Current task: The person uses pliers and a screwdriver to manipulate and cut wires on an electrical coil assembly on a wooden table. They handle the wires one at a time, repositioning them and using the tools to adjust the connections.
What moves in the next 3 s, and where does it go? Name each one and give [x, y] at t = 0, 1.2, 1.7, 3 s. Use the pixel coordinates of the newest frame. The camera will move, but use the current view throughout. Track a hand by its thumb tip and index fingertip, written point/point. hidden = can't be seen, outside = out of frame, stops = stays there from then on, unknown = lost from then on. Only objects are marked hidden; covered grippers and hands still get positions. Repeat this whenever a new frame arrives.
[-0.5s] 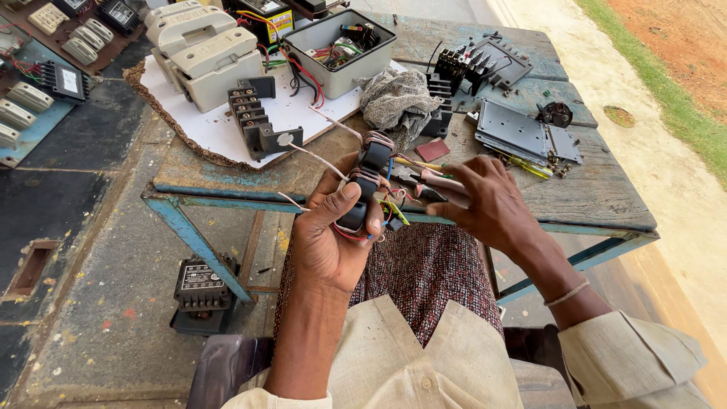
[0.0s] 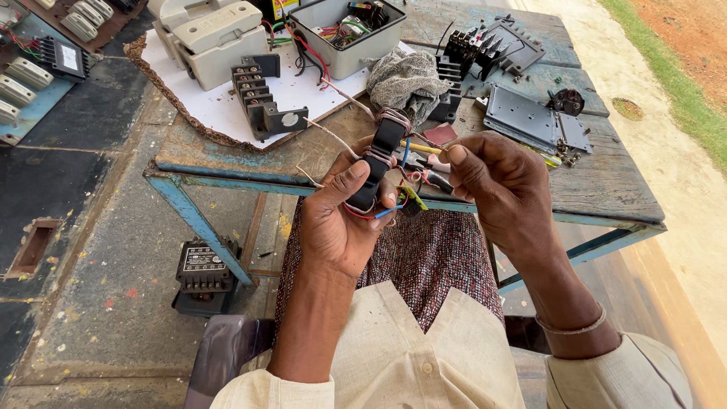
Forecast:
black coil assembly with wires: [376, 165] hidden hidden [374, 214]
left hand: [359, 164]/[375, 142] [406, 169]/[403, 128] [394, 171]/[401, 156] [364, 165]/[370, 159]
right hand: [456, 154]/[444, 162] [460, 147]/[447, 160] [445, 157]/[430, 171] [445, 210]/[427, 214]

